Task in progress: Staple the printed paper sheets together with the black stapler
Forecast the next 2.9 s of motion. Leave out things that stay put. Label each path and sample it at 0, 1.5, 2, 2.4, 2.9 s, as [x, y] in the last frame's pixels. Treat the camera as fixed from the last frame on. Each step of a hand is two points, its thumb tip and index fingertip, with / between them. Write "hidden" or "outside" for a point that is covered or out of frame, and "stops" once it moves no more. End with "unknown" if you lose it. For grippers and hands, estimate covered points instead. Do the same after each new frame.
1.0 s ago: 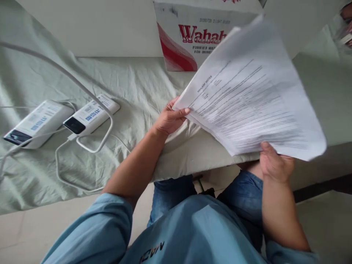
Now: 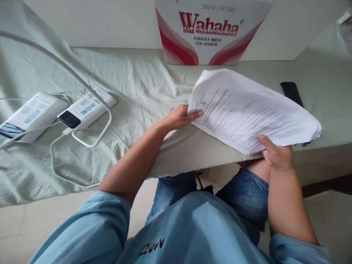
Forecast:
stack of printed paper sheets: [250, 112] [235, 148] [234, 152] [234, 151] [233, 155]
left hand: [204, 115]/[199, 120] [216, 113]/[220, 105] [206, 114]/[213, 105] [195, 121]/[214, 113] [199, 119]/[211, 109]

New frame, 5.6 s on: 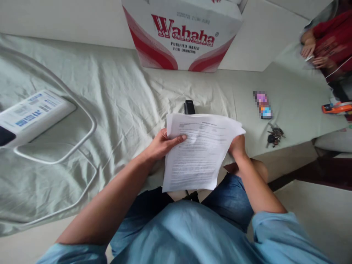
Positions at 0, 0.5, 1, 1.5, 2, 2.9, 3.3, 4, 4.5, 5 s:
stack of printed paper sheets: [197, 152] [190, 158] [190, 147] [192, 140] [201, 136] [198, 142] stops
left hand: [187, 136]/[188, 138] [190, 142]/[188, 143] [183, 132]/[182, 127] [174, 120]/[178, 121] [173, 118]/[183, 122] [175, 120]/[184, 124] [175, 120]/[183, 125] [174, 118]/[183, 123] stops
right hand: [224, 133]/[223, 126] [226, 132]/[222, 126] [232, 113]/[219, 117] [216, 118]/[219, 120] [229, 114]/[228, 112] [222, 117]/[220, 115] [221, 118]/[219, 116] [221, 118]/[218, 116] [220, 118]/[219, 118] [228, 114]/[229, 117]

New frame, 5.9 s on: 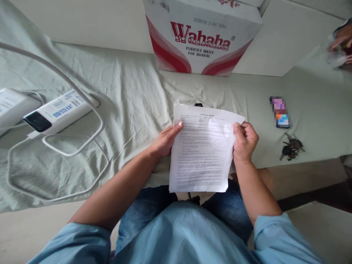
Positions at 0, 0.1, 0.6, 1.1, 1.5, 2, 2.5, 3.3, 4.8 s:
stack of printed paper sheets: [203, 148] [203, 148] [202, 149] [205, 140] [207, 128] [236, 148] [236, 133] [238, 160] [258, 153]
black stapler: [199, 105] [199, 105] [199, 105] [199, 105] [199, 105] [199, 105] [199, 105] [199, 105] [201, 119]
left hand: [181, 121]/[190, 128] [181, 122]/[191, 127] [184, 123]/[191, 128] [178, 116]/[188, 121] [176, 112]/[188, 115] [189, 140]/[191, 126] [191, 131]/[188, 130] [190, 113]/[202, 108] [194, 110]/[202, 129]
right hand: [235, 123]/[234, 129] [234, 123]/[234, 129] [232, 123]/[232, 128] [240, 128]/[231, 124] [234, 161]/[231, 145] unknown

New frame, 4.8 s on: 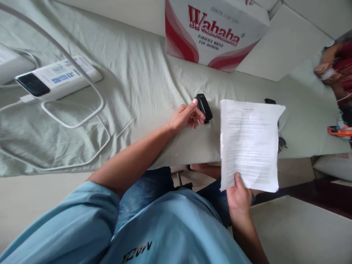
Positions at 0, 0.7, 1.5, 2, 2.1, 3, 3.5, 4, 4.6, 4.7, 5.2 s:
stack of printed paper sheets: [250, 145] [214, 135] [217, 137] [217, 136] [217, 136] [215, 138] [215, 136] [214, 139] stops
black stapler: [204, 108] [201, 104] [198, 99] stops
left hand: [200, 97]/[204, 118] [207, 119]/[204, 116] [205, 116]/[208, 118] [204, 112]/[206, 118] [203, 112]/[205, 118] [205, 119]/[203, 119] [206, 116]/[205, 117] [208, 119]/[207, 119] [208, 111]/[209, 120] stops
right hand: [238, 171]/[244, 164] [251, 142]/[254, 131] [243, 131]/[243, 129] [248, 132]/[246, 134] [250, 133]/[248, 137] [249, 133]/[249, 135] [243, 132]/[243, 132] [242, 133]/[241, 132] stops

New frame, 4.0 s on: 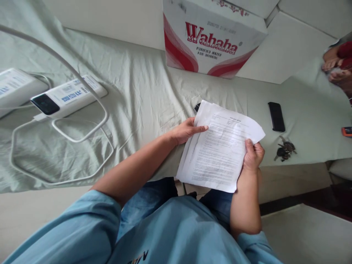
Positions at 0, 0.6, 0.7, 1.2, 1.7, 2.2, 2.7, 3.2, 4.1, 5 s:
stack of printed paper sheets: [217, 147] [217, 146] [217, 146] [217, 146] [216, 145] [217, 146] [214, 147] [215, 147] [228, 126] [248, 143]
left hand: [210, 127]/[209, 127] [209, 119]/[211, 127] [209, 119]/[212, 127] [208, 118]/[212, 127] [205, 114]/[210, 123] [207, 117]/[213, 124] [207, 119]/[213, 126] [209, 119]/[213, 129] [198, 105]/[211, 113] [206, 133]/[199, 131]
right hand: [246, 139]/[245, 137] [245, 138]/[244, 138] [245, 138]/[244, 138] [245, 139]/[243, 137] [248, 138]/[247, 140] [248, 137]/[246, 140] [244, 137]/[242, 139] [245, 137]/[243, 139] [253, 183]/[245, 156] [247, 166]/[250, 159]

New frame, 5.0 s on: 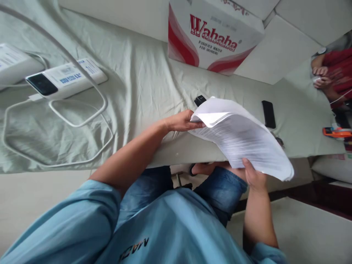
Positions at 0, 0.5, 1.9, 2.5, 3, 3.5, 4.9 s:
stack of printed paper sheets: [242, 136] [231, 142] [233, 149] [239, 140] [220, 141] [218, 142] [221, 141]
black stapler: [200, 102] [200, 102] [204, 112] [202, 109] [199, 106] [197, 104] [197, 104]
left hand: [204, 125]/[198, 123] [209, 128]/[197, 131] [207, 120]/[211, 118] [202, 107]/[204, 125] [211, 126]/[210, 123] [204, 109]/[211, 123] [203, 108]/[214, 120]
right hand: [240, 158]/[243, 152] [235, 165]/[238, 157] [231, 170]/[235, 165] [230, 166]/[233, 160] [265, 166]/[246, 152] [237, 146]/[237, 143] [240, 145]/[238, 143]

